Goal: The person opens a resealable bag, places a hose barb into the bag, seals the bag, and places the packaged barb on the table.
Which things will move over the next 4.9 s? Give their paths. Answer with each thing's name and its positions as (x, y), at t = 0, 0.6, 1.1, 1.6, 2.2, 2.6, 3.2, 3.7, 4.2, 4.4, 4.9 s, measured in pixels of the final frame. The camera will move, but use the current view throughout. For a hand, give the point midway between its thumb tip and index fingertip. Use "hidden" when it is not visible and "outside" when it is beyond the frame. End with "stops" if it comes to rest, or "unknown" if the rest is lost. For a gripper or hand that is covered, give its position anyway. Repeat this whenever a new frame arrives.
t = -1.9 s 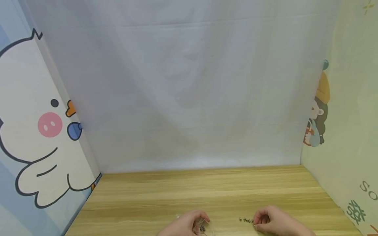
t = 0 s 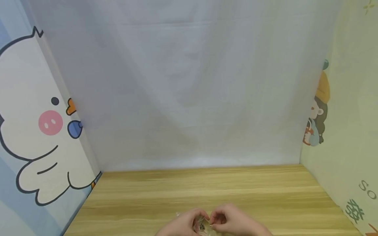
right hand: (208, 220) (206, 221) (203, 222) (203, 220) (204, 219) (205, 218) (214, 211) (225, 206) (235, 209) (239, 210) (244, 213)

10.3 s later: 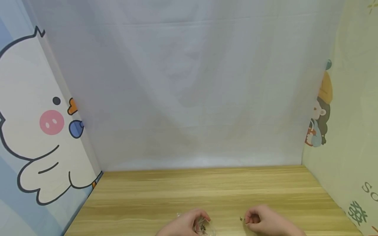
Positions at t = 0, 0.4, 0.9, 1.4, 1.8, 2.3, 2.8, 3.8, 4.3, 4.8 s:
small metal hose barb: (246, 224) (242, 225) (233, 229) (225, 230) (220, 229) (215, 229) (212, 228) (209, 228) stops
right hand: (240, 218) (236, 219) (229, 223) (221, 225) (217, 223) (212, 223) (208, 223) (206, 223) stops

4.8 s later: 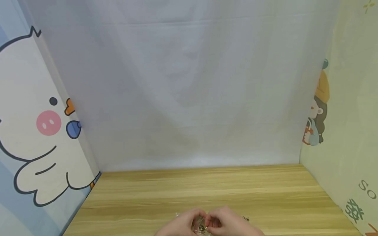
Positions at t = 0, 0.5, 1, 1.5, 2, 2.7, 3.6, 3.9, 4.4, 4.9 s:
right hand: (203, 222) (203, 222) (203, 221) (204, 221) (207, 217) (231, 206) (242, 213) stops

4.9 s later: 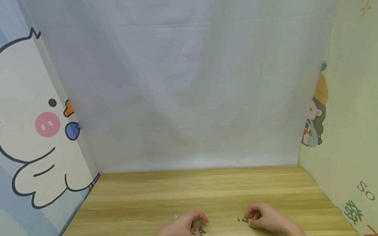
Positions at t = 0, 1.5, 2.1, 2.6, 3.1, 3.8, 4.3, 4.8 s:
right hand: (242, 216) (242, 217) (242, 217) (242, 217) (242, 216) (245, 215) (245, 215) (234, 215)

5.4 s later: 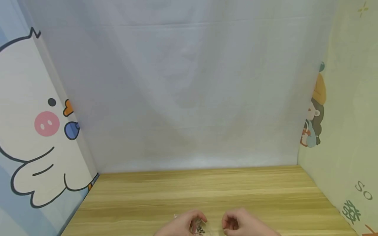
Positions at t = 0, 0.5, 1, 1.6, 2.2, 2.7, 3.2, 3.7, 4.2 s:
small metal hose barb: (224, 229) (218, 230) (210, 230) (206, 229) hidden hidden hidden hidden hidden
right hand: (220, 224) (215, 225) (206, 225) (201, 223) (201, 222) (207, 219) (234, 210) (238, 214) (239, 215)

